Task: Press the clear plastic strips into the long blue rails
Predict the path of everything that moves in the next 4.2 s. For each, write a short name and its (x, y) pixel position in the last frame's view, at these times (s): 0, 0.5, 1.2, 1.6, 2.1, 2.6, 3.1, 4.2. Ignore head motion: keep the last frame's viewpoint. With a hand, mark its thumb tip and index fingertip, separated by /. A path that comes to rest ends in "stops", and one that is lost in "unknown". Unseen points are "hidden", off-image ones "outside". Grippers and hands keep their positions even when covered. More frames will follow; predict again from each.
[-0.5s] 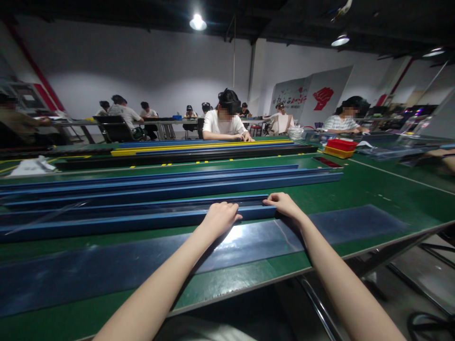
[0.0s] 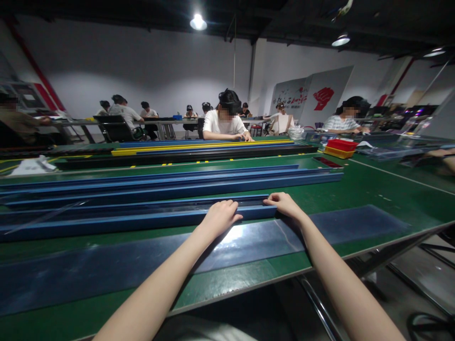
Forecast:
long blue rail: (131, 217) (131, 217) (130, 217) (129, 217) (131, 216) (130, 216) (122, 218) (103, 212)
clear plastic strip: (131, 212) (131, 212) (130, 212) (129, 212) (131, 211) (130, 211) (122, 213) (103, 207)
left hand: (241, 217)/(235, 213) (241, 217)/(234, 212) (240, 216)/(235, 212) (240, 217)/(234, 212) (240, 217)/(233, 212) (234, 215)/(228, 214) (222, 219)/(214, 212) (223, 210)/(212, 205)
right hand: (264, 201)/(268, 207) (264, 201)/(268, 207) (267, 201)/(268, 205) (269, 201)/(268, 204) (269, 200)/(269, 205) (270, 192)/(274, 202) (238, 200)/(244, 207) (232, 190)/(235, 198)

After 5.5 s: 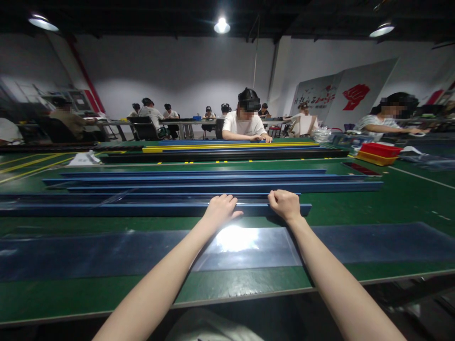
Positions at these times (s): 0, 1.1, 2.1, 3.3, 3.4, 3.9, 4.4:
right hand: (271, 192)/(273, 203) (270, 193)/(273, 203) (270, 193)/(273, 203) (255, 195)/(259, 204) (255, 196)/(258, 204) (256, 193)/(259, 202) (269, 192)/(272, 204)

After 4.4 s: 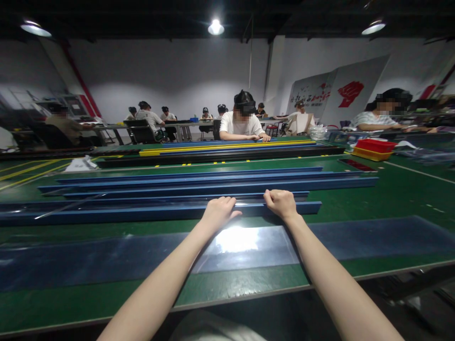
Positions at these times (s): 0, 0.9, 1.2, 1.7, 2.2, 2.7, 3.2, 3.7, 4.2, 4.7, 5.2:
long blue rail: (138, 209) (144, 210) (144, 210) (149, 210) (158, 210) stops
clear plastic strip: (138, 205) (144, 206) (144, 205) (149, 206) (158, 205) stops
right hand: (267, 191)/(270, 203) (255, 194)/(259, 203) (253, 193)/(257, 202) (261, 193)/(265, 203) (271, 191)/(275, 203) (261, 193)/(265, 203) stops

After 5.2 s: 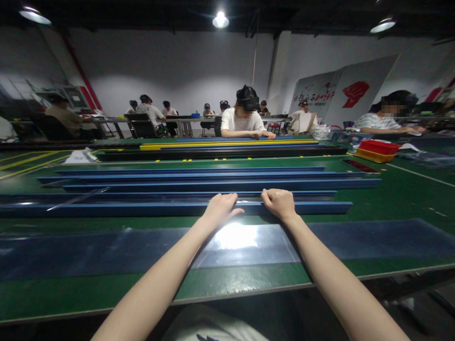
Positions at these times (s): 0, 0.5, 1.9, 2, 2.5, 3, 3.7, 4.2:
long blue rail: (161, 205) (160, 205) (161, 204) (161, 204) (161, 204) (167, 204) (177, 204) (179, 204)
clear plastic strip: (161, 200) (160, 200) (161, 200) (161, 200) (161, 200) (167, 200) (177, 199) (179, 199)
right hand: (264, 191)/(267, 202) (264, 191)/(267, 202) (257, 194)/(261, 203) (256, 193)/(260, 203) (255, 192)/(256, 201) (264, 191)/(266, 200) (276, 190)/(278, 199) (254, 194)/(257, 202)

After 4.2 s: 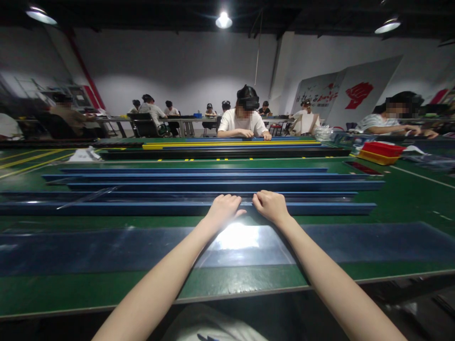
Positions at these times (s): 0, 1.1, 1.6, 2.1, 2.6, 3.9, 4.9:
long blue rail: (181, 204) (191, 205) stops
clear plastic strip: (181, 199) (191, 200) stops
right hand: (255, 195)/(259, 203) (273, 191)/(274, 200) (270, 191)/(273, 201) (264, 193)/(270, 202) (255, 202)/(258, 205) (255, 208)/(256, 207) (255, 208)/(253, 206)

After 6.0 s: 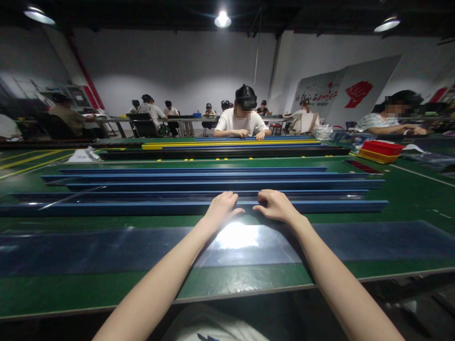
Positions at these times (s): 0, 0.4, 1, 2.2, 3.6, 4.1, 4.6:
long blue rail: (192, 204) (192, 203) (192, 204) (204, 203) (220, 202) (218, 203) (228, 204)
clear plastic strip: (192, 199) (192, 199) (192, 199) (204, 198) (220, 198) (218, 198) (228, 199)

